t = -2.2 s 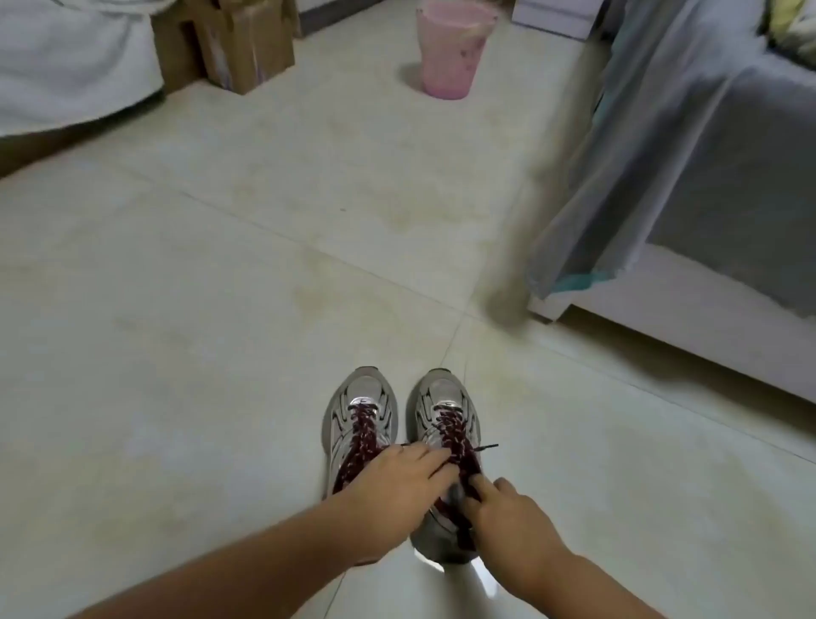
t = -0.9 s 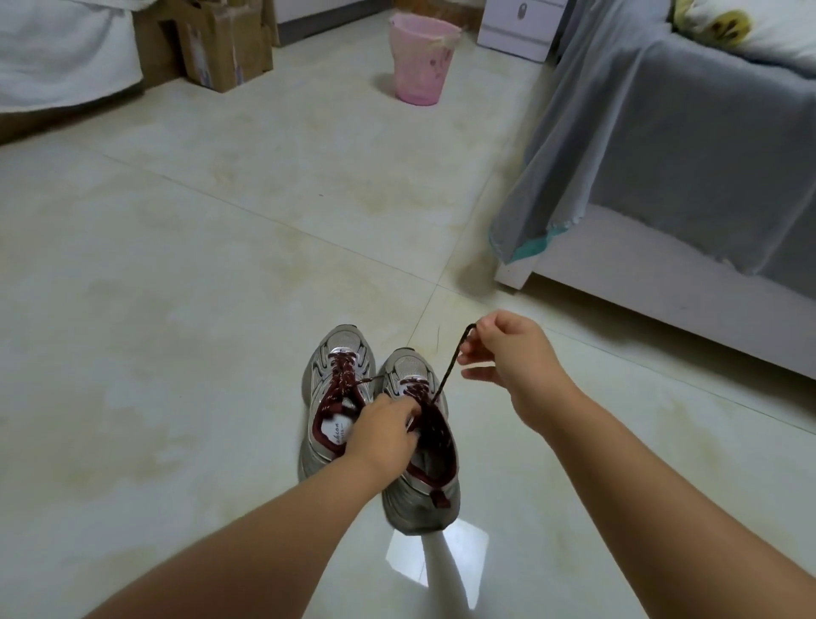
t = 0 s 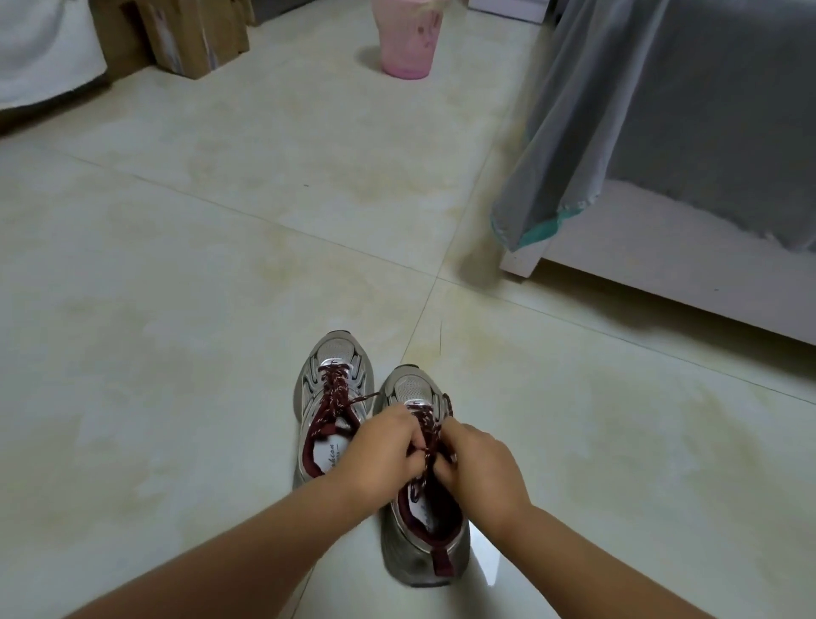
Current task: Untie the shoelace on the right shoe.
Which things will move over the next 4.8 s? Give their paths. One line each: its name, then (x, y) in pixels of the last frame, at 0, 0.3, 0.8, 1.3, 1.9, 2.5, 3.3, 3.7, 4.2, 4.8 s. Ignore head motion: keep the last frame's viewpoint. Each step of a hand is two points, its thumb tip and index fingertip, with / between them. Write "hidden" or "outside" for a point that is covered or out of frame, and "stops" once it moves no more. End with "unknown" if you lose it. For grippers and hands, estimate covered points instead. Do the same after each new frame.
maroon speckled shoelace: (428, 442) (423, 442) (440, 415) (419, 419) (418, 431) (431, 449) (437, 453) (441, 445) (435, 425) (434, 428)
left hand: (421, 442)/(423, 445) (421, 452)/(422, 454) (426, 455)/(419, 456) (413, 373)/(423, 384) (369, 430)/(386, 411) (425, 459)/(425, 450) (428, 466)/(419, 463) (426, 467)/(417, 462) (423, 458)/(420, 461) (407, 463)/(404, 447)
right hand: (436, 446)/(442, 442) (432, 461)/(418, 454) (508, 341)/(502, 345) (427, 429)/(446, 448) (443, 428)/(447, 428) (450, 442)/(448, 425) (464, 423)/(478, 424) (477, 399)/(492, 429) (490, 391)/(504, 390) (449, 429)/(444, 438)

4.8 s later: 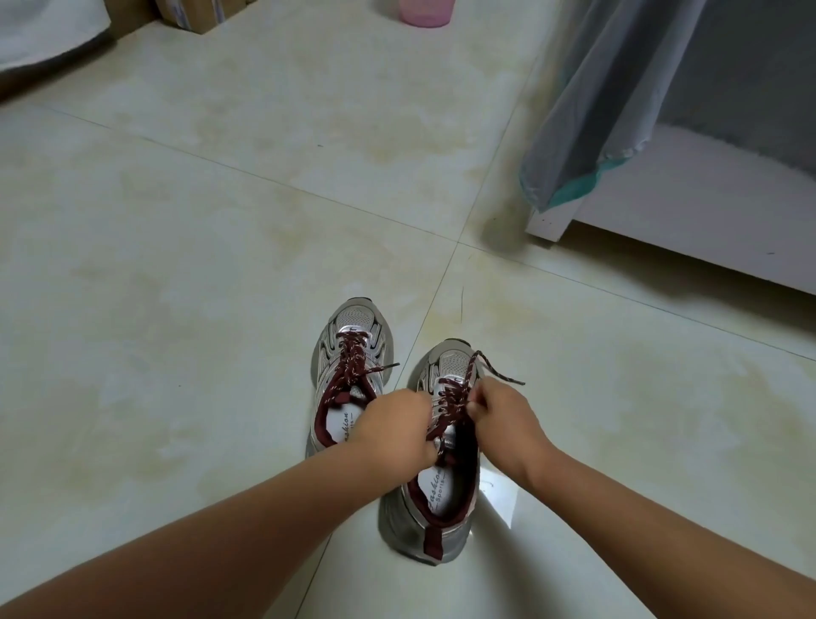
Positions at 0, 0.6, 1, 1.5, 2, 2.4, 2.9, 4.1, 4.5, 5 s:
maroon speckled shoelace: (456, 396) (457, 393) (456, 389) (470, 389) (466, 390) (465, 392) (467, 389) (475, 390) (476, 386) (489, 375)
left hand: (429, 431)/(425, 415) (438, 437)/(427, 423) (440, 441)/(429, 426) (440, 441)/(431, 424) (453, 434)/(444, 409) (444, 431)/(444, 418) (442, 432)/(443, 416) (443, 438)/(444, 419) (443, 439)/(443, 419) (443, 445)/(436, 439)
right hand: (473, 398)/(467, 406) (427, 417)/(432, 414) (443, 390)/(442, 381) (511, 344)/(519, 332) (467, 419)/(479, 434) (481, 381)/(476, 350) (508, 368)/(500, 334) (520, 368)/(518, 390) (519, 358)/(536, 340) (447, 403)/(439, 401)

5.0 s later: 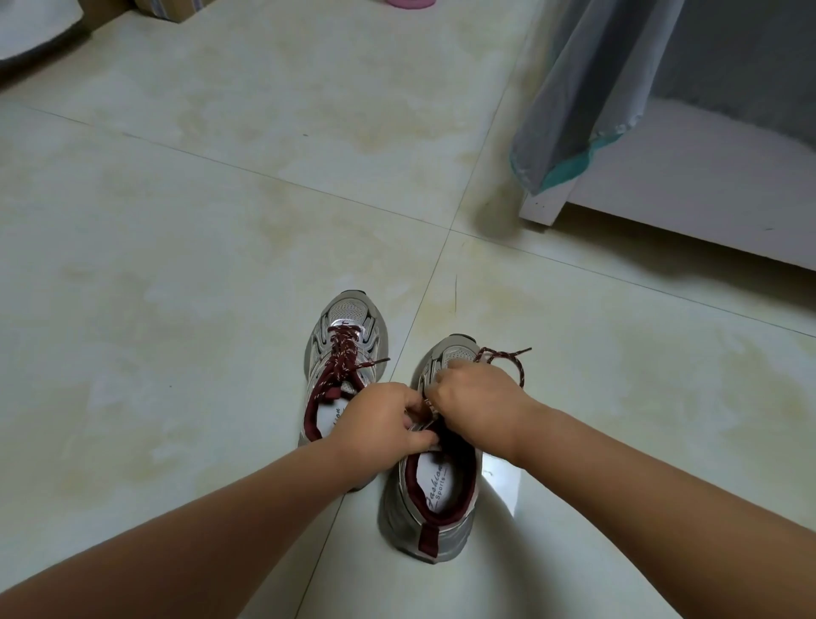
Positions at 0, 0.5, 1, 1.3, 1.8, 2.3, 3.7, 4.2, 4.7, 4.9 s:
maroon speckled shoelace: (485, 364) (474, 372) (466, 387) (479, 383) (472, 386) (469, 384) (463, 387) (460, 384) (466, 382) (473, 382)
left hand: (439, 437)/(431, 430) (431, 419)/(432, 411) (430, 424)/(432, 413) (432, 426)/(432, 415) stops
right hand: (442, 394)/(434, 392) (463, 385)/(466, 387) (491, 373)/(469, 372) (455, 375)/(458, 389) (487, 329)/(491, 346) (466, 333)/(461, 345) (463, 411)/(465, 412) (470, 388)/(477, 390) (462, 389)/(473, 412) (502, 363)/(515, 380)

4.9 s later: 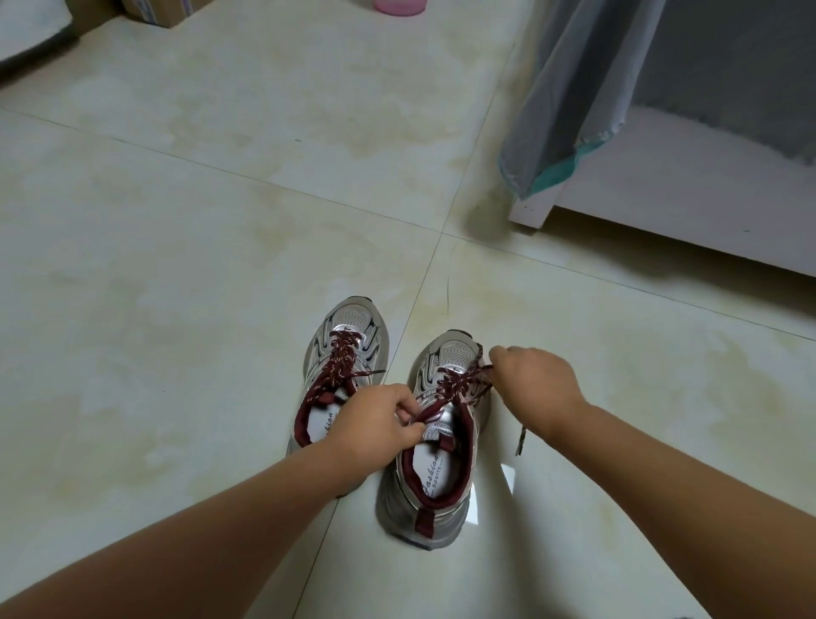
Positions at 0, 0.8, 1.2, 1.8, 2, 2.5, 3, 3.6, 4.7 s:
maroon speckled shoelace: (465, 382) (475, 378) (484, 373) (471, 377) (441, 373) (452, 381) (456, 376) (464, 376) (456, 368)
right hand: (493, 363)/(505, 379) (506, 346)/(508, 375) (560, 315)/(559, 345) (500, 362)/(514, 345) (446, 381)/(432, 369) (461, 375)/(467, 381) (471, 346)/(461, 360) (496, 291)/(484, 299) (461, 326)/(456, 337)

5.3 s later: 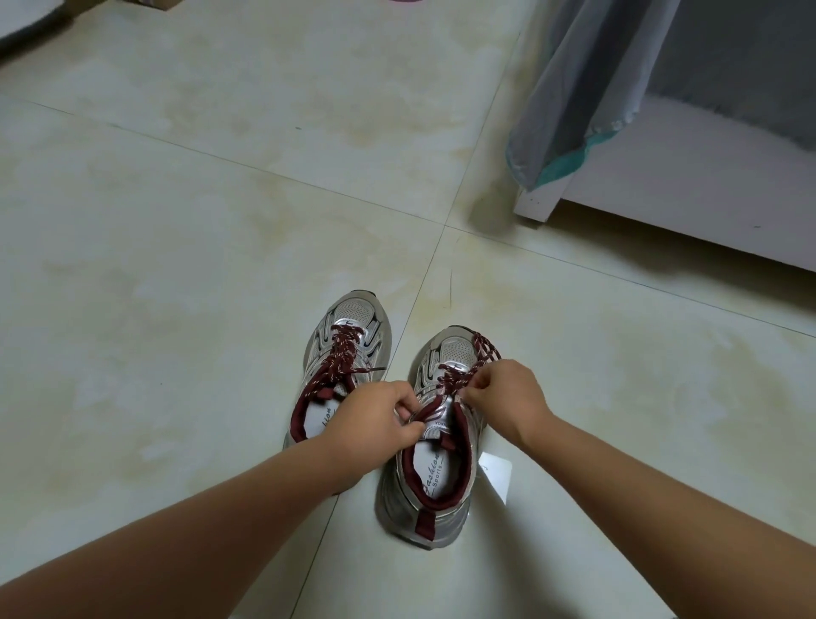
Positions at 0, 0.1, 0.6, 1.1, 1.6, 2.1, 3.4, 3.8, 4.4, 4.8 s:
maroon speckled shoelace: (464, 369) (463, 369) (461, 371) (459, 359) (460, 361) (460, 366) (483, 334) (488, 341) (457, 363) (459, 380)
left hand: (425, 422)/(423, 419) (422, 423)/(421, 420) (427, 416)/(414, 402) (420, 404)/(414, 392) (420, 407)/(412, 398) (421, 409)/(412, 398) (415, 407)/(406, 398) (419, 411)/(408, 401) stops
right hand: (462, 389)/(468, 407) (460, 392)/(460, 407) (460, 377)/(479, 378) (446, 377)/(471, 404) (461, 356)/(484, 388) (461, 360)/(476, 389) (449, 367)/(433, 367) (466, 429)/(446, 410) (412, 379)/(422, 391) (455, 309)/(450, 315)

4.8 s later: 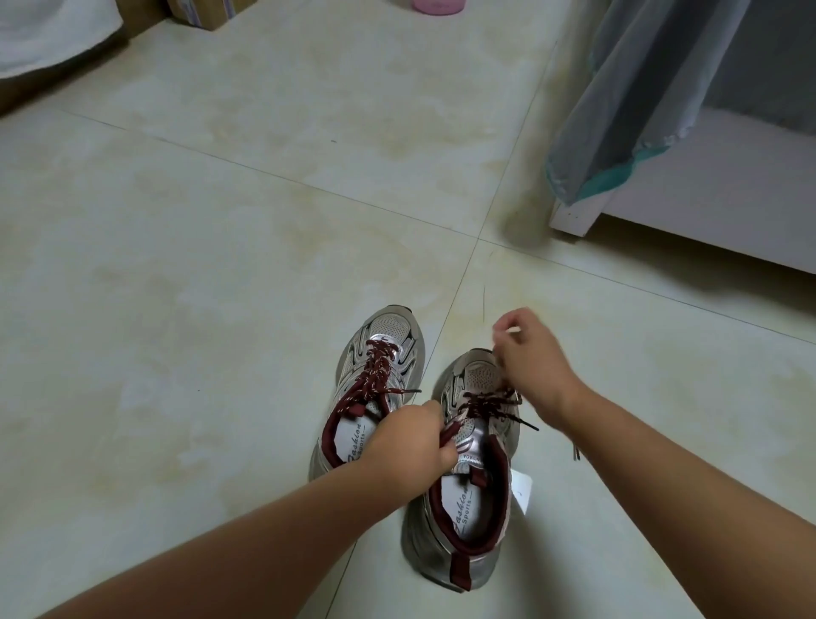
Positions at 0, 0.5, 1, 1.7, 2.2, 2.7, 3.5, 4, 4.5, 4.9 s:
maroon speckled shoelace: (495, 402) (493, 392) (515, 389) (499, 378) (500, 375) (504, 375) (504, 379) (508, 382) (503, 380) (525, 374)
right hand: (491, 328)/(487, 334) (495, 328)/(495, 351) (529, 346)/(542, 325) (507, 417)/(509, 399) (479, 406)/(503, 418) (480, 405)/(506, 429) (513, 359)/(526, 393) (546, 337)/(545, 371) (523, 356)/(543, 375) (484, 431)/(468, 407)

